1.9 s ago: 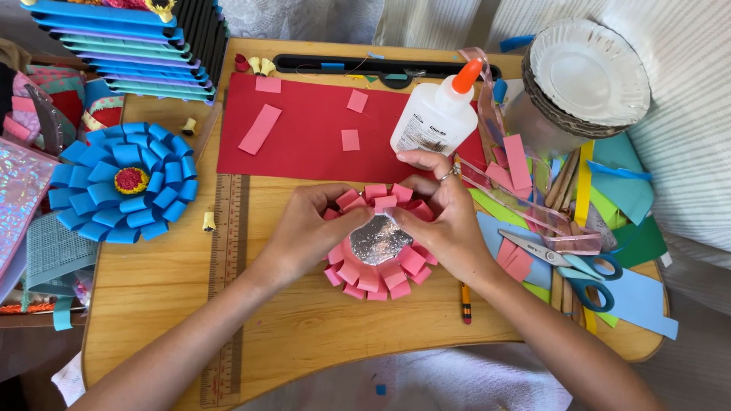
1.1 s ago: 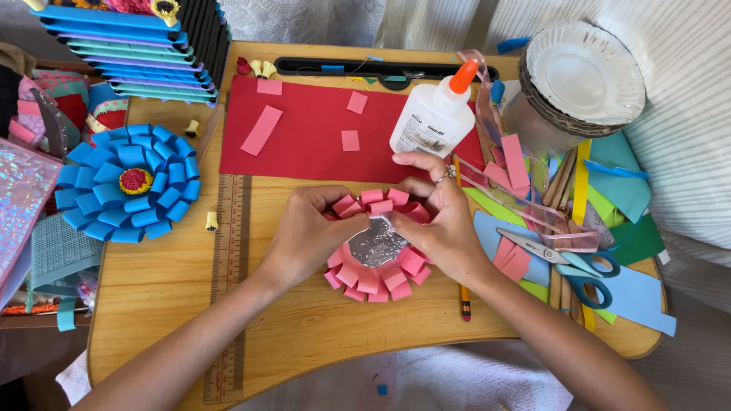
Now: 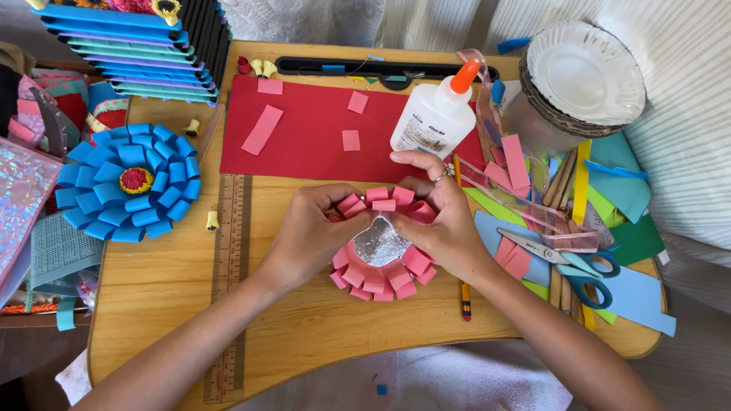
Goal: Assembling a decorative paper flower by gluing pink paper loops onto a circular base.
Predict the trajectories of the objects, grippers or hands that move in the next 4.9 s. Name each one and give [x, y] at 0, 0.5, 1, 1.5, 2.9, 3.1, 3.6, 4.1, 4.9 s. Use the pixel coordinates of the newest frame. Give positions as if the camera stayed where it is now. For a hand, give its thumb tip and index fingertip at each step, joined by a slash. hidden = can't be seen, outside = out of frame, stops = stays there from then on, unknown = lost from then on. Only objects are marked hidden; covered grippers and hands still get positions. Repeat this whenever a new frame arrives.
pink paper flower with foil base: [382, 242] [382, 241] [383, 243] [382, 244] [381, 216] [379, 214] [371, 229] [367, 279] [376, 233]
left hand: [366, 219]/[362, 225] [362, 218]/[363, 223] [365, 220]/[365, 227] [363, 220]/[365, 225] [359, 194]/[361, 203] [358, 190]/[362, 198] [368, 189]/[370, 197] [383, 235]/[373, 235] [368, 196]/[370, 198]
right hand: [388, 223]/[393, 162] [399, 222]/[391, 160] [393, 220]/[394, 159] [378, 233]/[388, 163] [425, 179]/[429, 135] [436, 170]/[441, 135] [442, 162]/[460, 138] [465, 156]/[474, 136] [468, 157]/[492, 131]

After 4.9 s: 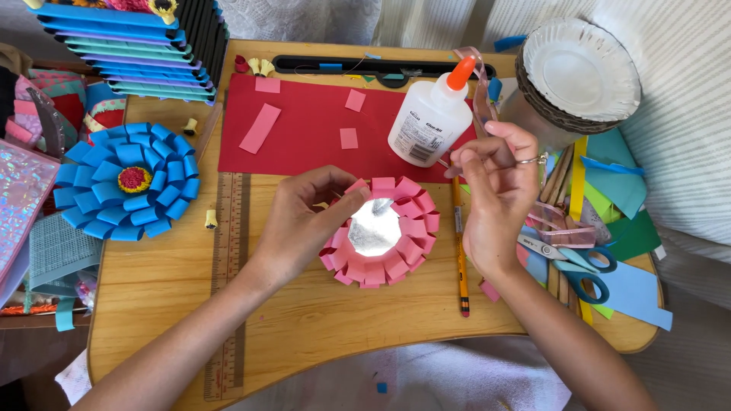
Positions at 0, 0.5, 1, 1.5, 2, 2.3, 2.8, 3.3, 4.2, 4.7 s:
pink paper flower with foil base: [376, 228] [374, 224] [371, 233] [360, 274] [364, 275] [367, 278] [363, 279] [363, 277] [345, 280] [344, 286]
left hand: [367, 193]/[369, 194] [362, 189]/[365, 188] [367, 195]/[369, 196] [350, 187]/[353, 166] [347, 258]/[357, 228] [346, 253]/[367, 213] [341, 253]/[370, 212] [347, 252]/[365, 209] [329, 245]/[350, 211] [337, 253]/[343, 230]
right hand: [466, 153]/[490, 127] [485, 148]/[499, 136] [474, 171]/[500, 127] [467, 173]/[490, 129] [462, 170]/[481, 132] [458, 172]/[477, 135] [453, 175]/[473, 139] [445, 179]/[461, 140] [373, 234]/[372, 186] [364, 272]/[355, 189]

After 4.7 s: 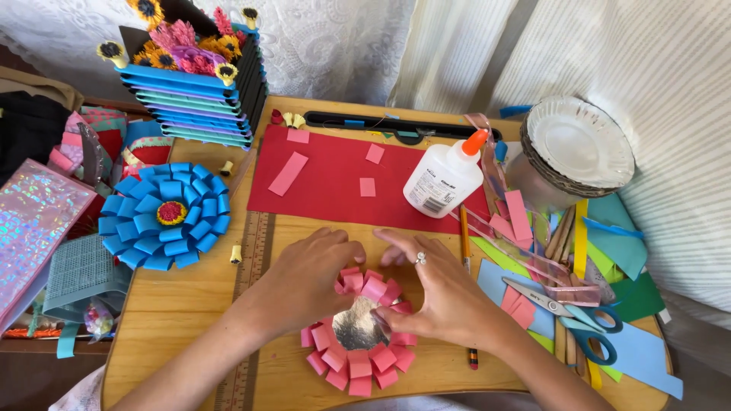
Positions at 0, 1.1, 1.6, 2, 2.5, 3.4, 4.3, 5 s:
pink paper flower with foil base: [359, 326] [371, 312] [374, 310] [372, 304] [378, 306] [382, 296] [385, 293] [387, 287]
left hand: [350, 294]/[357, 272] [379, 279]/[391, 257] [380, 278]/[390, 255] [373, 274]/[387, 250] [380, 278]/[393, 254] [385, 274]/[399, 245] [388, 276]/[403, 232] [382, 264]/[396, 228]
right hand: [377, 315]/[374, 235] [383, 285]/[382, 218] [383, 282]/[384, 218] [404, 287]/[387, 221] [387, 280]/[393, 215] [389, 273]/[396, 211] [391, 280]/[408, 207] [400, 264]/[409, 201]

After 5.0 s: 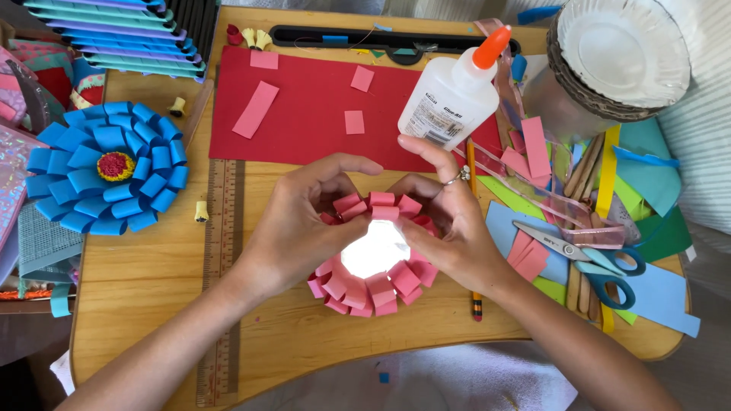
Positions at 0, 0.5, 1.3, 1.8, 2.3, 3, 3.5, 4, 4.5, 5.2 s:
pink paper flower with foil base: [373, 250] [375, 252] [375, 261] [369, 249] [365, 248] [362, 246] [315, 263] [314, 260] [335, 265] [356, 258]
left hand: [370, 219]/[385, 175] [369, 218]/[383, 172] [372, 224]/[384, 188] [356, 220]/[374, 174] [355, 223]/[371, 174] [346, 221]/[327, 183] [328, 216]/[379, 191] [324, 207]/[341, 178] [346, 220]/[347, 194] [341, 217]/[344, 185]
right hand: [392, 218]/[401, 140] [383, 226]/[396, 146] [368, 238]/[390, 145] [422, 176]/[413, 167] [421, 176]/[439, 180] [448, 158]/[426, 155] [419, 177]/[415, 167] [459, 158]/[465, 212] [467, 154]/[453, 156] [459, 185]/[455, 159]

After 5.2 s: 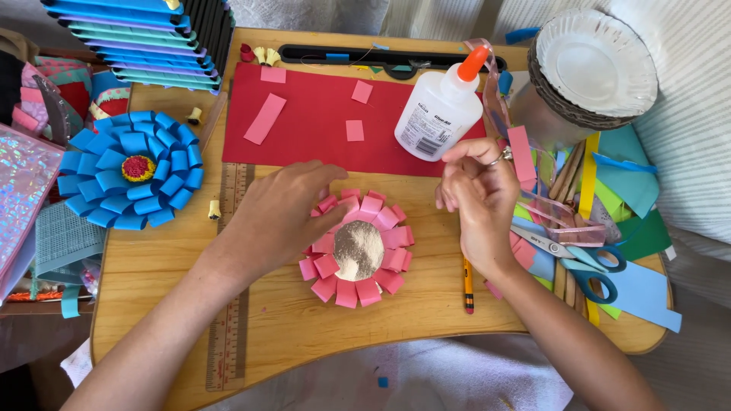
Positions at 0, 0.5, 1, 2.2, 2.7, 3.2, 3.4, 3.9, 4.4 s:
pink paper flower with foil base: [356, 250] [359, 249] [357, 241] [366, 187] [369, 184] [363, 175] [363, 178] [373, 187] [395, 212]
left hand: [343, 212]/[346, 183] [352, 221]/[346, 191] [355, 219]/[354, 195] [346, 180]/[345, 161] [346, 180]/[333, 166] [341, 171]/[328, 165] [342, 176]/[332, 168] [355, 187]/[350, 177] [379, 213]/[367, 207]
right hand: [450, 182]/[446, 159] [455, 152]/[437, 178] [436, 157]/[441, 175] [435, 161]/[439, 158] [441, 165]/[455, 174] [460, 151]/[458, 145] [423, 181]/[441, 122] [411, 201]/[417, 138] [414, 190]/[416, 167]

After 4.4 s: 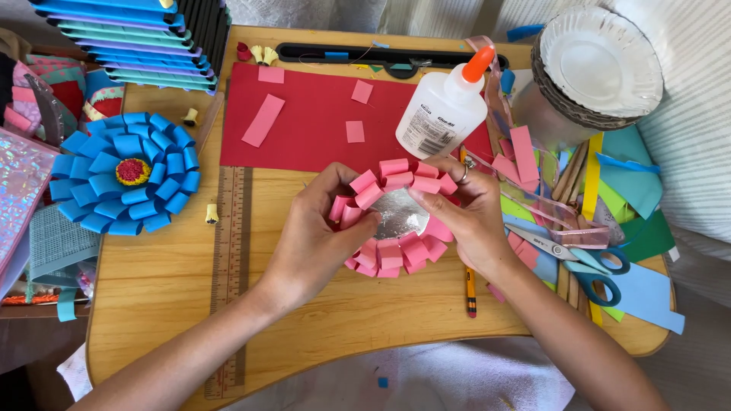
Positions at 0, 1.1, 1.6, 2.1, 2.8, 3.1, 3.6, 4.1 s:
pink paper flower with foil base: [394, 216] [394, 243] stops
pink paper loop: hidden [416, 210] [396, 206] [396, 203] [391, 203] [381, 197] [388, 200] [408, 182]
left hand: [378, 217]/[365, 211] [388, 213]/[404, 213] [384, 214]/[388, 204] [386, 212]/[391, 202] [378, 208]/[380, 205] [367, 196]/[372, 194] [381, 206]/[383, 199] [375, 206]/[384, 196]
right hand: [413, 193]/[415, 169] [439, 193]/[425, 201] [425, 190]/[437, 175] [424, 194]/[417, 185] [432, 178]/[448, 186] [454, 190]/[411, 175] [390, 212]/[377, 220] [419, 183]/[426, 157]

